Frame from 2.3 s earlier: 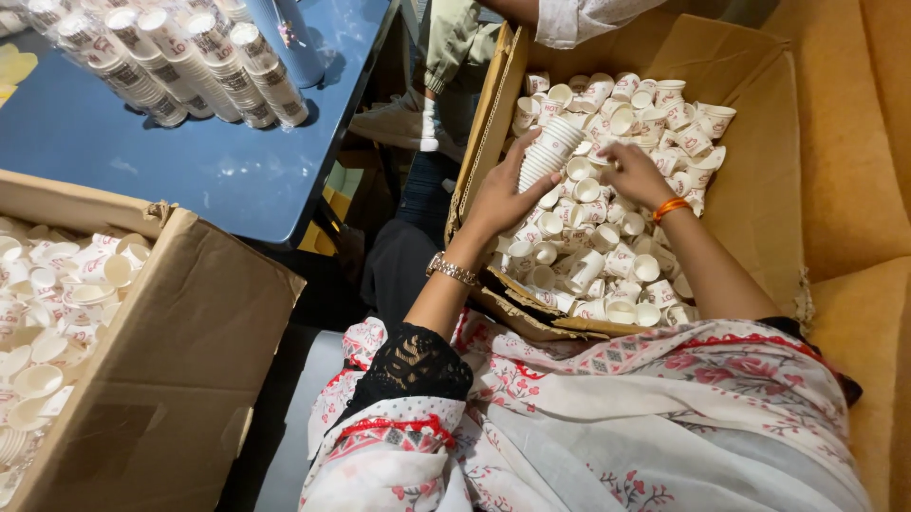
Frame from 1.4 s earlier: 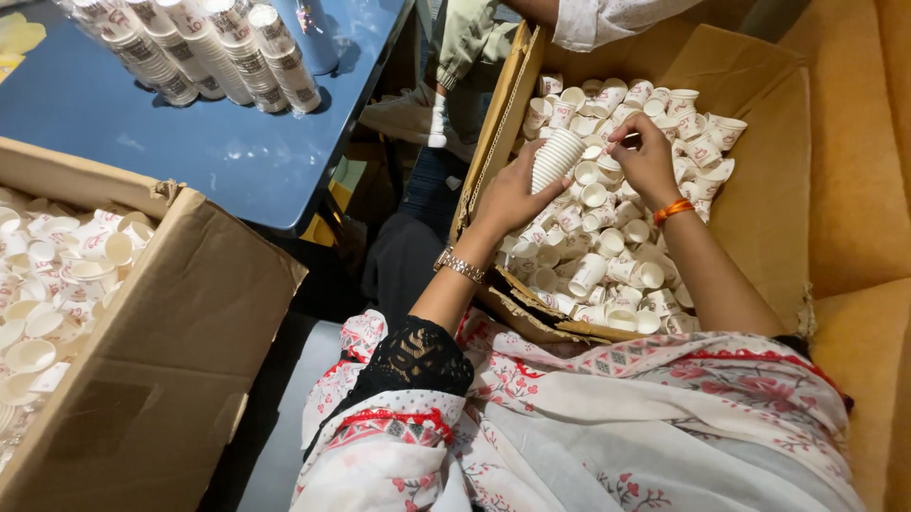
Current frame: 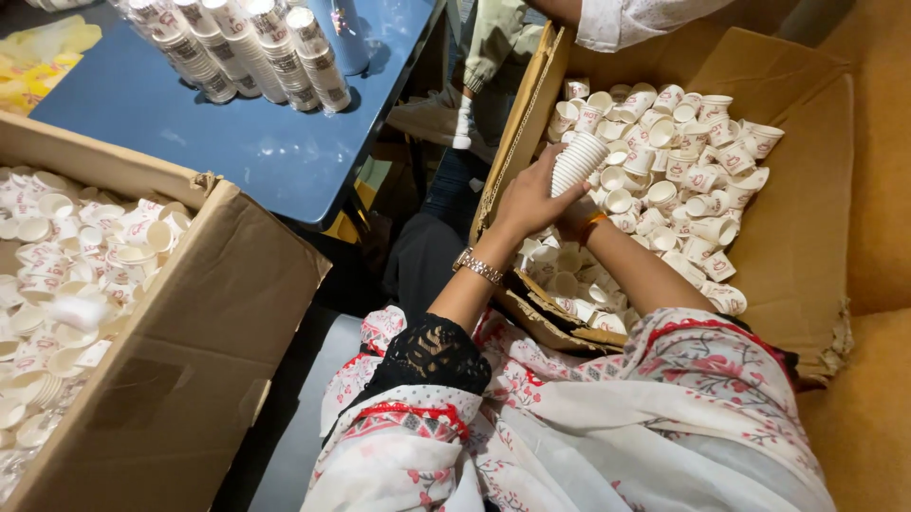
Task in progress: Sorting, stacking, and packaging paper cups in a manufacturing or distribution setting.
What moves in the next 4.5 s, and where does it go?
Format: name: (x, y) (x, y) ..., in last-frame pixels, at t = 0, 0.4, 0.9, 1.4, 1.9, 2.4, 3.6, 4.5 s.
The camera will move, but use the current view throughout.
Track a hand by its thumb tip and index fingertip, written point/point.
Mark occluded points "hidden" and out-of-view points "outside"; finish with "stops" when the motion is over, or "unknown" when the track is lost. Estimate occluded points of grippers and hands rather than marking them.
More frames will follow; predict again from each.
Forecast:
tall stack of paper cups: (575, 166) (571, 174) (577, 175) (573, 171) (568, 167) (420, 165) (232, 118) (220, 114)
left hand: (587, 185)/(564, 145) (585, 191)/(559, 150) (590, 192)/(562, 149) (586, 188)/(559, 148) (581, 171)/(577, 150) (469, 176)/(491, 140) (310, 164)/(314, 135) (350, 185)/(354, 164)
right hand: (538, 203)/(532, 171) (537, 216)/(527, 194) (563, 208)/(566, 205) (548, 247)/(538, 235) (610, 126)/(598, 131) (511, 123)/(519, 106) (311, 178)/(317, 153) (308, 192)/(305, 148)

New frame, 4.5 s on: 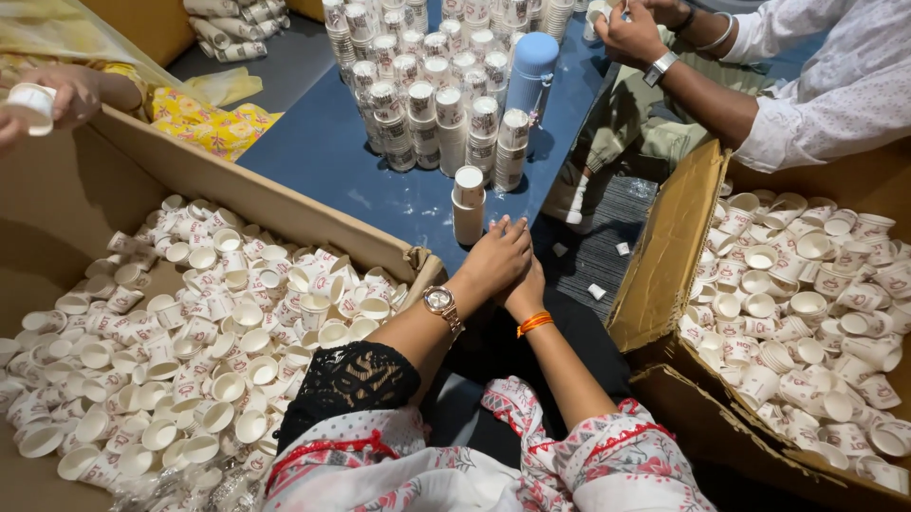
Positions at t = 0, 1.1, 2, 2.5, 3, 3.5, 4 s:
white printed paper cup: hidden hidden hidden (700, 280) (631, 188) (475, 177) (467, 186)
left hand: (521, 260)/(526, 241) (541, 281)/(557, 260) (535, 304)/(557, 291) (543, 310)/(566, 297) (494, 204)/(466, 164) (475, 196)/(463, 171) (487, 215)/(461, 188)
right hand: (485, 262)/(493, 224) (558, 306)/(551, 280) (644, 337)/(645, 326) (703, 273)/(689, 262) (646, 163)/(621, 162) (469, 184)/(475, 147) (525, 232)/(514, 180)

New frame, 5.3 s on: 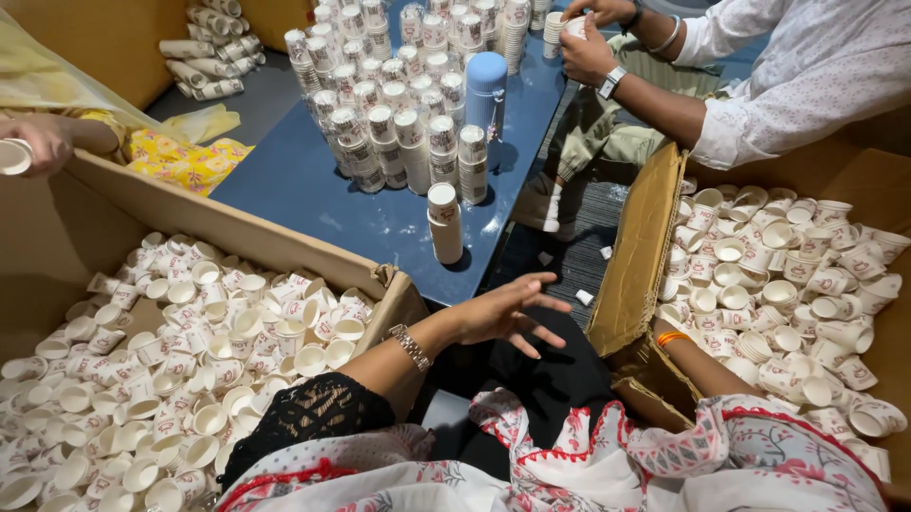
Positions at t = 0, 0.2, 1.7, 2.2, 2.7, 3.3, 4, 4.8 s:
short stack of paper cups: hidden hidden (585, 287) (470, 251) (575, 241) hidden hidden hidden
white printed paper cup: hidden hidden hidden (451, 245) (420, 235) hidden hidden hidden
left hand: (541, 291)/(555, 277) (501, 255)/(510, 250) (536, 253)/(562, 258) (477, 258)/(456, 229) (441, 234)/(419, 216) (653, 317)/(652, 255) (186, 296)/(148, 270) (206, 403)/(207, 399)
right hand: (614, 315)/(607, 298) (643, 335)/(634, 324) (608, 257)/(580, 264) (479, 268)/(478, 232) (575, 257)/(582, 230) (717, 281)/(732, 266) (299, 311)/(294, 300) (327, 333)/(342, 333)

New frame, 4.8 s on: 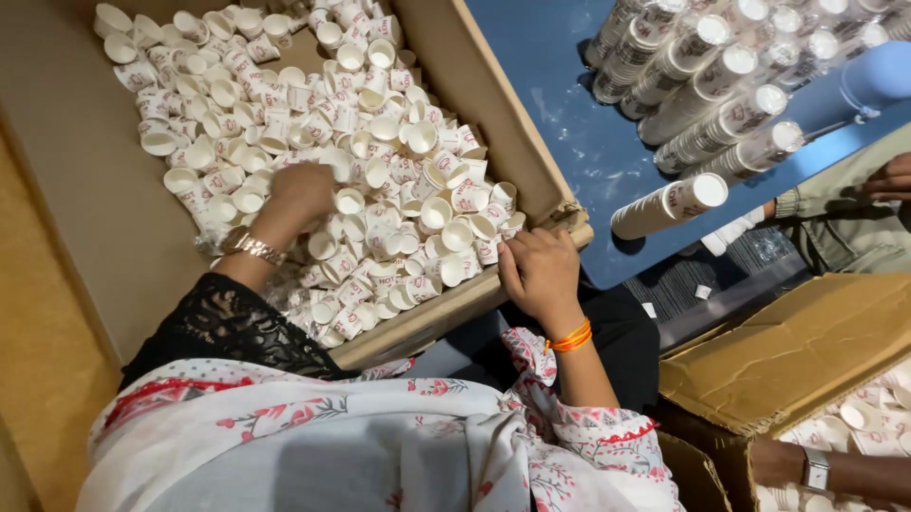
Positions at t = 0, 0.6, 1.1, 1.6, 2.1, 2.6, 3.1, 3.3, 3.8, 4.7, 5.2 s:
tall stack of paper cups: (666, 208) (666, 208) (666, 208) (666, 208) (666, 208) (666, 208) (666, 208) (666, 208) (660, 220) (704, 347) (705, 346)
clear plastic sleeve: hidden hidden (742, 261) (811, 311) (784, 324) (871, 386) (763, 226) (760, 209) (702, 208) (736, 390) (736, 375)
left hand: (331, 195)/(332, 191) (247, 188)/(243, 189) (618, 197)/(608, 197) (698, 247)/(689, 242) (681, 270)/(673, 264) (691, 233)/(704, 234) (690, 166)/(664, 192) (676, 174)/(647, 184) (628, 201)/(615, 203) (659, 236)/(656, 255) (681, 287)/(675, 288)
right hand: (500, 246)/(509, 255) (490, 248)/(499, 257) (725, 273)/(738, 220) (852, 340)/(809, 309) (793, 292)/(785, 301) (762, 276)/(740, 268) (700, 223)/(716, 207) (689, 229)/(692, 211) (674, 237)/(665, 237) (697, 298)/(683, 307) (654, 325)/(668, 330)

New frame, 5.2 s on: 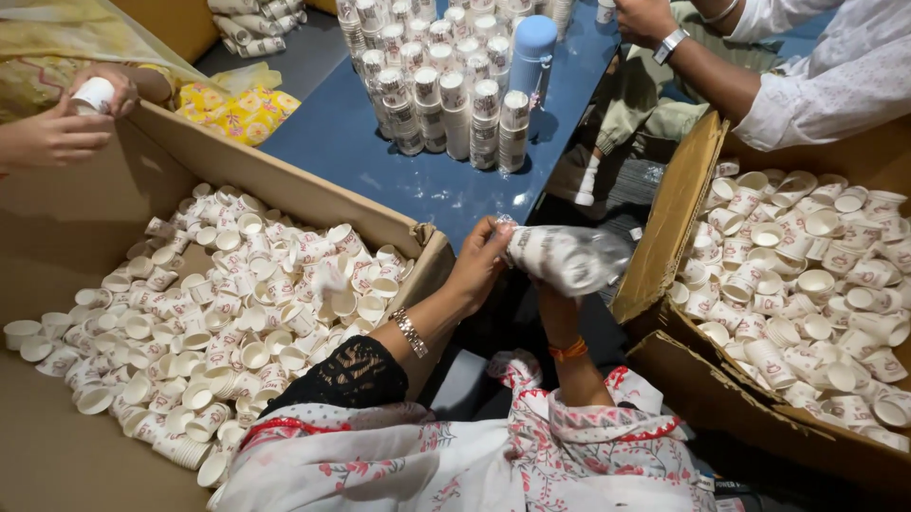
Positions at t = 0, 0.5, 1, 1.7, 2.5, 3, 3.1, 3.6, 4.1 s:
tall stack of paper cups: (552, 256) (539, 322) (528, 332) (527, 333) (500, 138) stops
clear plastic sleeve: (567, 259) (539, 333) (526, 341) (529, 341) (502, 139) (494, 135) stops
left hand: (510, 231)/(511, 235) (523, 241)/(521, 245) (543, 279)/(533, 273) (536, 261)/(525, 263) (493, 232)/(508, 241) (487, 234)/(491, 232) (516, 247)/(519, 242) (767, 300)/(759, 288) (716, 284)/(697, 273)
right hand: (537, 269)/(548, 265) (550, 257)/(528, 257) (542, 266)/(543, 266) (540, 273)/(537, 261) (486, 169)/(510, 158) (588, 205)/(591, 185) (670, 219)/(672, 200) (688, 372)/(676, 323) (706, 392)/(703, 385)

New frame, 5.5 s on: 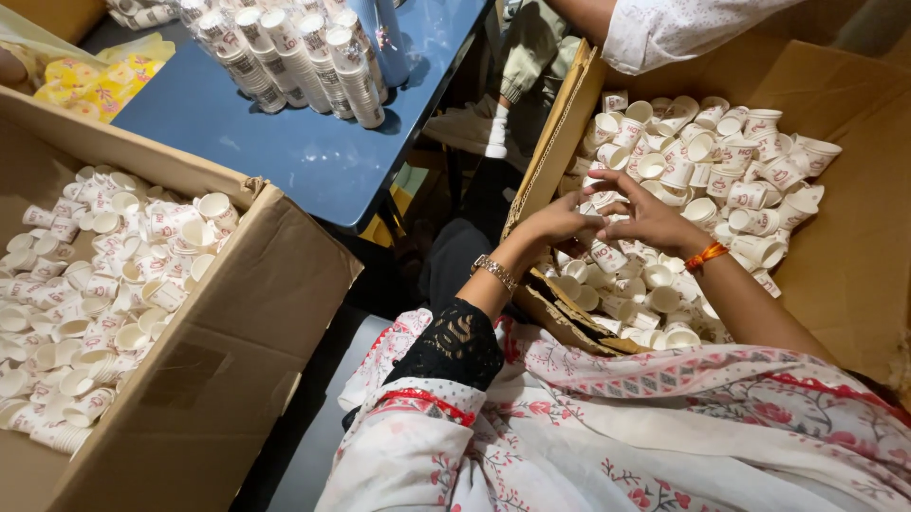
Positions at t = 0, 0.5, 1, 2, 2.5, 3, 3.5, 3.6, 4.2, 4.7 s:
small stack of printed paper cups: hidden (593, 188) (590, 189) (586, 189) (579, 192) (584, 187) (614, 172) (609, 174) (577, 180) (584, 186)
few nested paper cups: hidden hidden hidden hidden (622, 182) (644, 159) (589, 207) (581, 208) (566, 206) (574, 212)
left hand: (603, 218)/(598, 196) (603, 201)/(586, 193) (593, 194)/(587, 193) (593, 193)/(584, 190) (589, 198)/(582, 188) (590, 196)/(586, 181) (588, 183)/(596, 184) (584, 181)/(594, 186) (571, 167)/(582, 175) (584, 175)/(590, 188)
right hand: (601, 234)/(590, 174) (623, 184)/(611, 177) (586, 316)/(594, 296) (599, 279)/(591, 264) (641, 177)/(639, 148) (619, 177)/(631, 158) (625, 177)/(597, 161) (620, 182)/(592, 167) (677, 240)/(701, 201) (600, 311)/(611, 282)

